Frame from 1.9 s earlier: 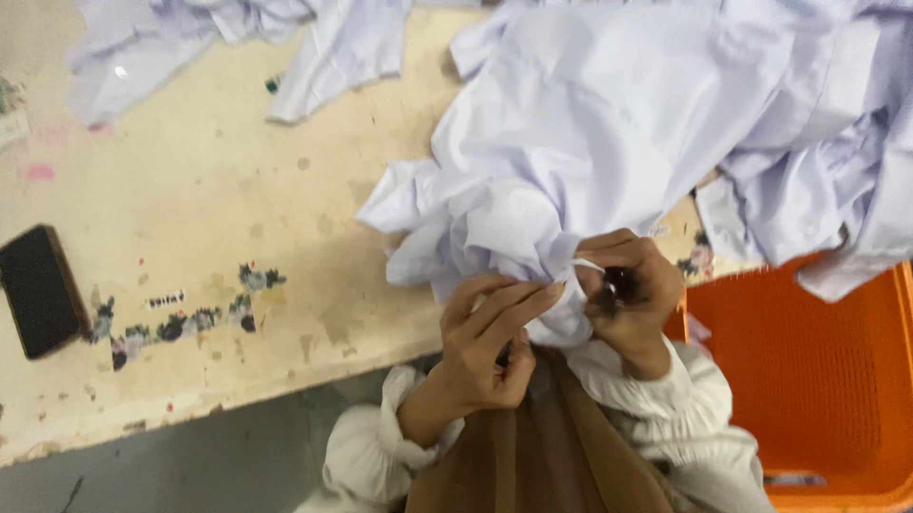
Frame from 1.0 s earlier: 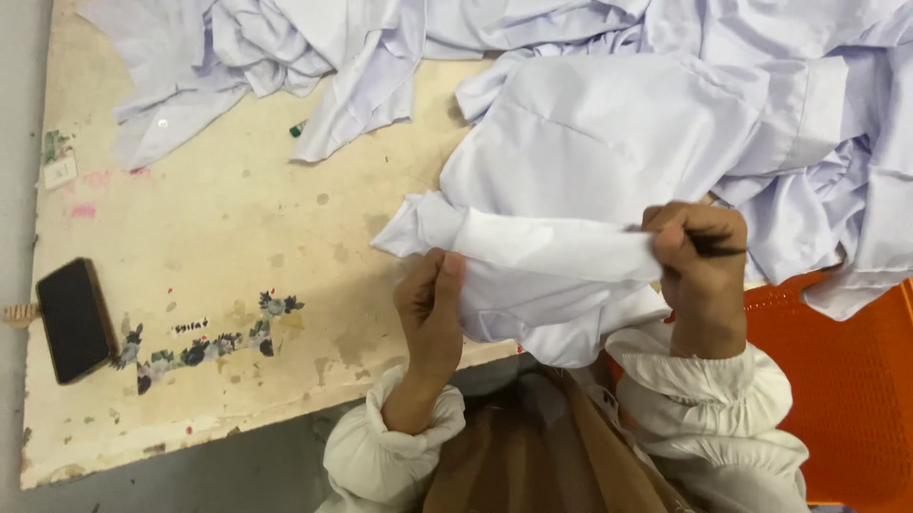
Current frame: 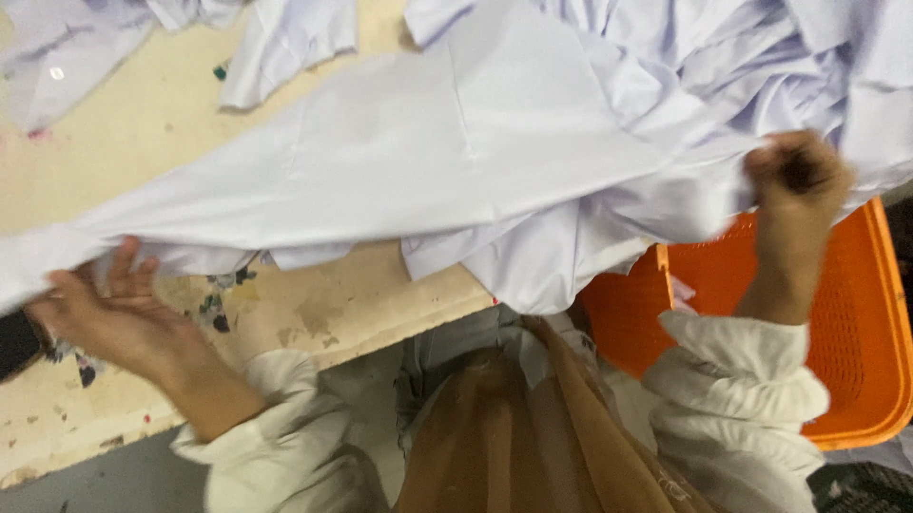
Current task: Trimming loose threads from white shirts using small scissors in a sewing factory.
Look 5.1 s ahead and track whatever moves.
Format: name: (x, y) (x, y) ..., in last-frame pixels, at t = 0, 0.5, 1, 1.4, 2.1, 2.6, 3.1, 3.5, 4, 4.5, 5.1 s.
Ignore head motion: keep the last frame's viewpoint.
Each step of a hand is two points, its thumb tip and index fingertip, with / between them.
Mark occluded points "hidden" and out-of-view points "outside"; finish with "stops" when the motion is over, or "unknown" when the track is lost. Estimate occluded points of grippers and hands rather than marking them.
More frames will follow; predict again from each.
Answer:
white shirt: (435, 150) (409, 95) outside (448, 169) (445, 186) (437, 193) (443, 198) (440, 201) (439, 201) (420, 203) (419, 233)
small black thread scissors: (799, 168) outside outside outside (649, 306) (663, 322) (643, 349) (608, 319) (616, 337) (589, 317) (566, 313)
left hand: (46, 275)/(22, 269) outside unknown
right hand: (745, 150)/(760, 147) outside (542, 302)/(542, 295) outside (613, 280)/(587, 275) (612, 295)/(638, 292) (607, 323)/(598, 326) (606, 316)/(616, 310) (598, 302)/(589, 299) (540, 304)/(550, 277) (536, 290)/(549, 250)

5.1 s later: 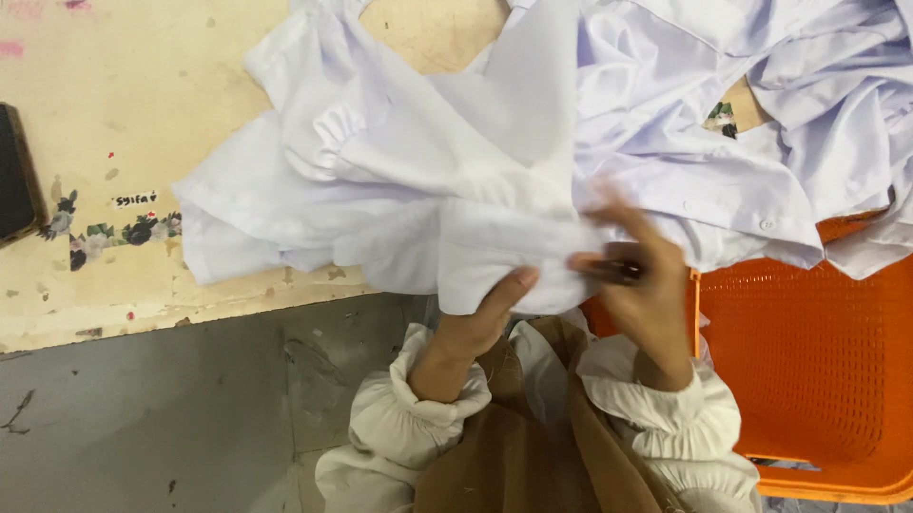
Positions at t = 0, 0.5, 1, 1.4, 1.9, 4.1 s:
white shirt: (464, 164) (476, 174) (483, 175) (475, 181) (511, 177) (473, 189)
small black thread scissors: (613, 271) (702, 230) (639, 281) (621, 253) hidden (903, 40)
left hand: (503, 271)/(509, 241) (361, 231)/(312, 197) (385, 259)/(410, 201) (415, 265)/(439, 219) (448, 276)/(513, 218) unknown
right hand: (582, 243)/(611, 195) (656, 199)/(667, 201) (589, 259)/(588, 229) (558, 245)/(564, 263) (547, 315)/(528, 309) (855, 26)/(855, 13)

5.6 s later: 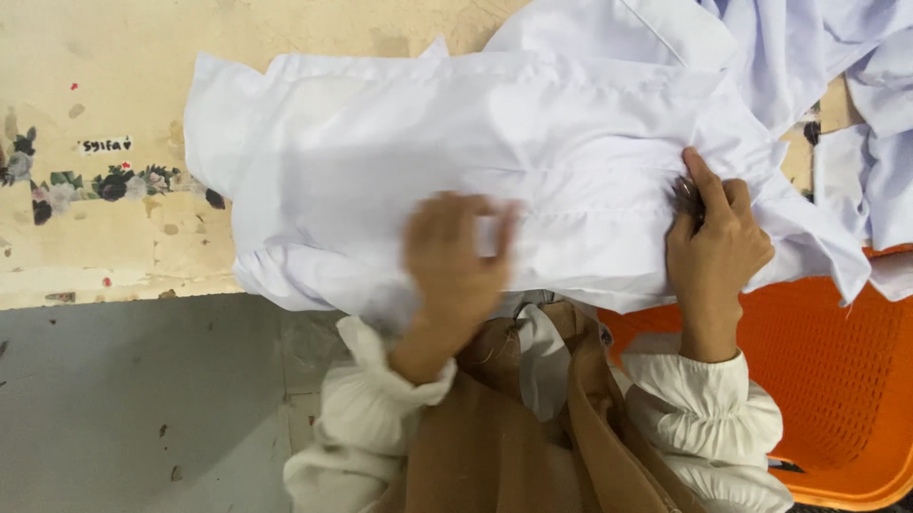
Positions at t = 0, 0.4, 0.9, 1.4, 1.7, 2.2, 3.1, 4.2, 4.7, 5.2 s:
white shirt: (514, 185) (497, 172) (477, 153) (471, 151) (472, 153) (470, 154) (471, 150) (509, 183) (556, 205) (575, 237)
small black thread scissors: (688, 200) (699, 201) (555, 188) (561, 201) (547, 204) (545, 210) (568, 194) (717, 123) (746, 117) outside
left hand: (505, 200)/(479, 205) (530, 193)/(526, 193) (520, 196)/(514, 193) (506, 182)/(507, 191) (512, 185)/(508, 192) (514, 188)/(509, 195) (505, 188)/(503, 197) (502, 117)/(501, 67) (487, 72)/(451, 99) (481, 125)/(449, 156)
right hand: (697, 196)/(691, 155) (673, 183)/(708, 141) (540, 185)/(539, 178) (548, 197)/(552, 191) (537, 201)/(540, 198) (533, 205)/(539, 203) (547, 195)/(555, 188) (657, 81)/(657, 47) (674, 138)/(679, 108) (880, 161)/(875, 169)

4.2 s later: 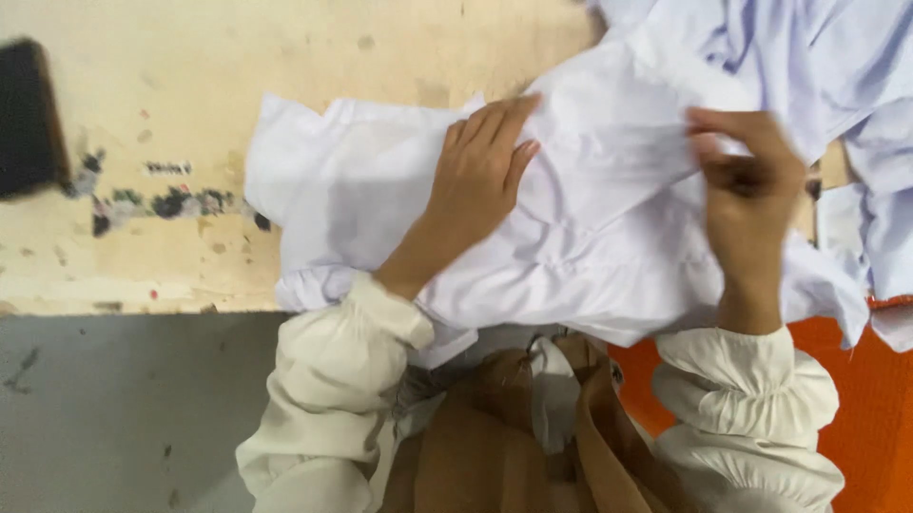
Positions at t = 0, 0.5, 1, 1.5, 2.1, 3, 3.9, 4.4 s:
white shirt: (542, 221) (596, 245) (613, 275) (626, 289) (667, 275) (631, 277) (596, 262) (600, 259)
small black thread scissors: (742, 178) (770, 175) outside outside (768, 318) (772, 297) outside outside
left hand: (539, 161)/(539, 118) (547, 128)/(513, 149) (542, 173)/(510, 198) (684, 240)/(675, 238) (697, 282)/(672, 317) (726, 311)/(719, 290) (380, 216)/(350, 161) (326, 145)/(330, 125)
right hand: (685, 139)/(687, 110) (703, 189)/(708, 164) (893, 220)/(888, 227) (908, 248)/(893, 273) (755, 322)/(764, 294) (761, 320)/(783, 194) (900, 165)/outside (866, 215)/(894, 207)

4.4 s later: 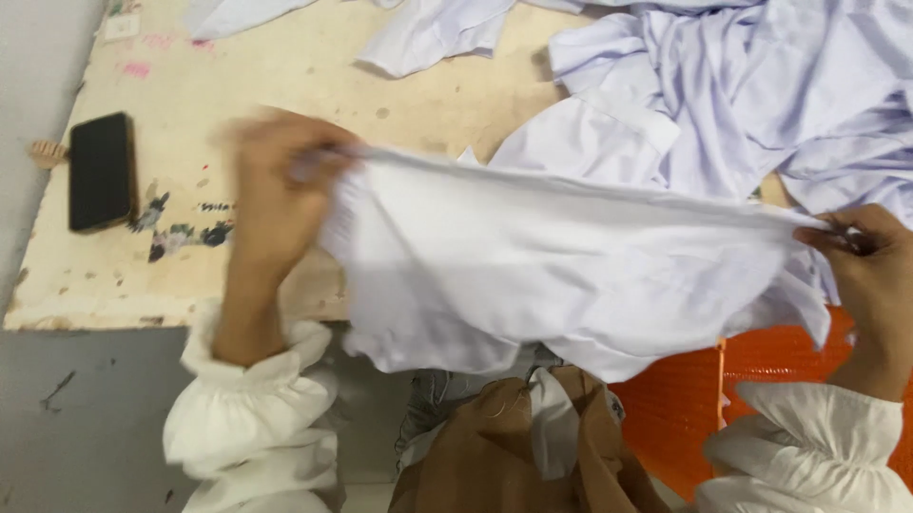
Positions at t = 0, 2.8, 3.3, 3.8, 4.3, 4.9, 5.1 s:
white shirt: (571, 264) (495, 134) (453, 150) (596, 85) (553, 202) (533, 210) (533, 215)
small black thread scissors: (853, 238) (777, 111) (584, 226) outside (753, 344) (747, 394) (706, 401)
right hand: (801, 232)/(821, 223) (720, 102)/(730, 122) (535, 238)/(540, 218) outside (732, 289)/(714, 294) (733, 362)/(701, 352) (664, 372)/(665, 377)

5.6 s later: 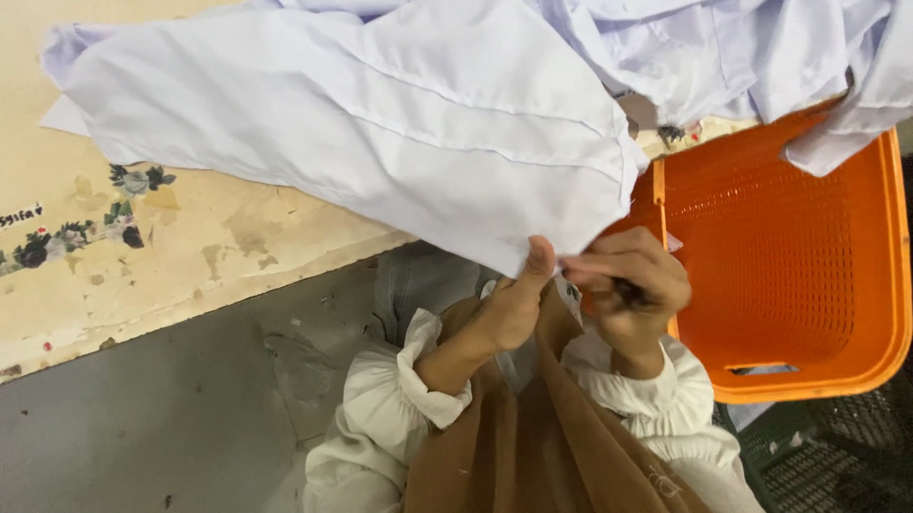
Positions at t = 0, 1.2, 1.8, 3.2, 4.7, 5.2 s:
white shirt: (378, 121) (376, 120) (377, 124) (400, 172) (376, 159) (365, 156)
small black thread scissors: (628, 292) (566, 261) (602, 287) (706, 231) (521, 276) (577, 257)
left hand: (553, 225)/(578, 227) (532, 247)/(556, 222) (525, 249)/(577, 237) (158, 305)/(182, 285) (439, 230)/(454, 242) (434, 238)/(452, 249)
right hand: (569, 268)/(573, 266) (556, 268)/(560, 254) (572, 294)/(586, 259) (691, 194)/(690, 207) (460, 244)/(464, 239) (557, 280)/(537, 244)

